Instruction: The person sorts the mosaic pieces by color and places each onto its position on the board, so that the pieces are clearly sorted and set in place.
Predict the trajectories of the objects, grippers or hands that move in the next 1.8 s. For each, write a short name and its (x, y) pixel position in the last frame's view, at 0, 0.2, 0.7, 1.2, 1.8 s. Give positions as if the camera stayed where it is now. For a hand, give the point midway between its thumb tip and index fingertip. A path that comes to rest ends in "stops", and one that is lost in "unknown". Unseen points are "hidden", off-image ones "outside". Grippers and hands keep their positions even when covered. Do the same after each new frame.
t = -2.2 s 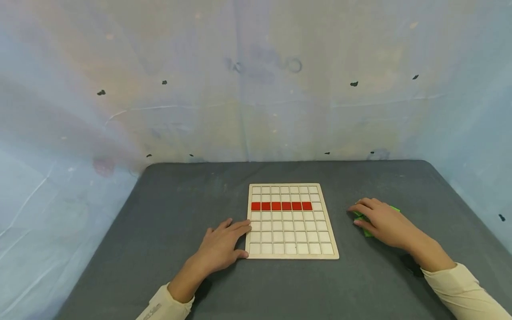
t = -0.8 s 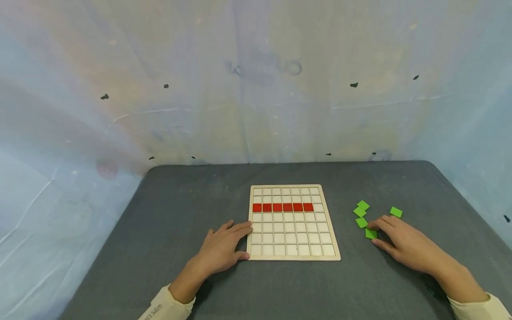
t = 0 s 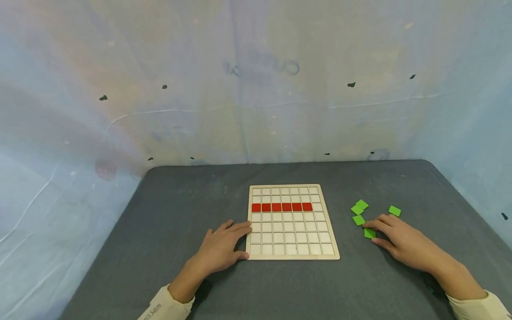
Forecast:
green square mosaic tile: (370, 233) (370, 233) (370, 232) (365, 230) (346, 227)
right hand: (365, 237) (365, 236) (365, 236) (360, 234) (341, 230)

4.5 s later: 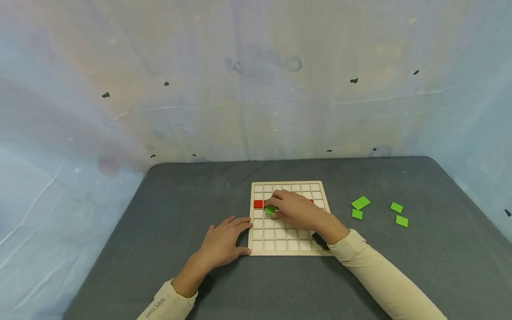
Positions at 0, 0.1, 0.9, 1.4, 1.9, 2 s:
green square mosaic tile: (270, 209) (267, 210) (258, 213) stops
right hand: (264, 213) (262, 213) (252, 216) stops

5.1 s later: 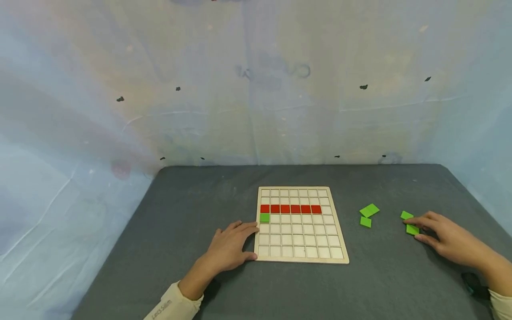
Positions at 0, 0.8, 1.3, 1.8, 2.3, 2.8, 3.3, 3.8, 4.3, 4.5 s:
green square mosaic tile: (413, 229) (398, 227) (388, 226) (373, 225) (358, 224) (353, 222) (351, 218) (340, 215) (322, 211) (312, 210)
right hand: (406, 233) (393, 229) (383, 228) (369, 227) (352, 225) (348, 223) (344, 220) (335, 217) (318, 214) (308, 213)

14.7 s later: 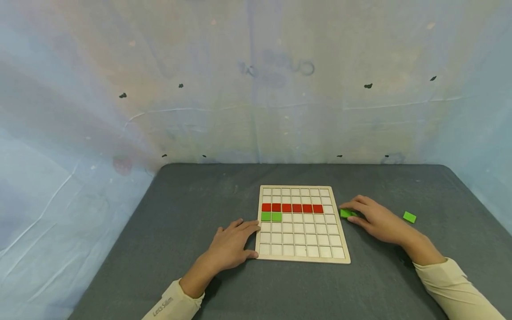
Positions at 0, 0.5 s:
green square mosaic tile: (346, 213) (333, 215)
right hand: (341, 214) (329, 216)

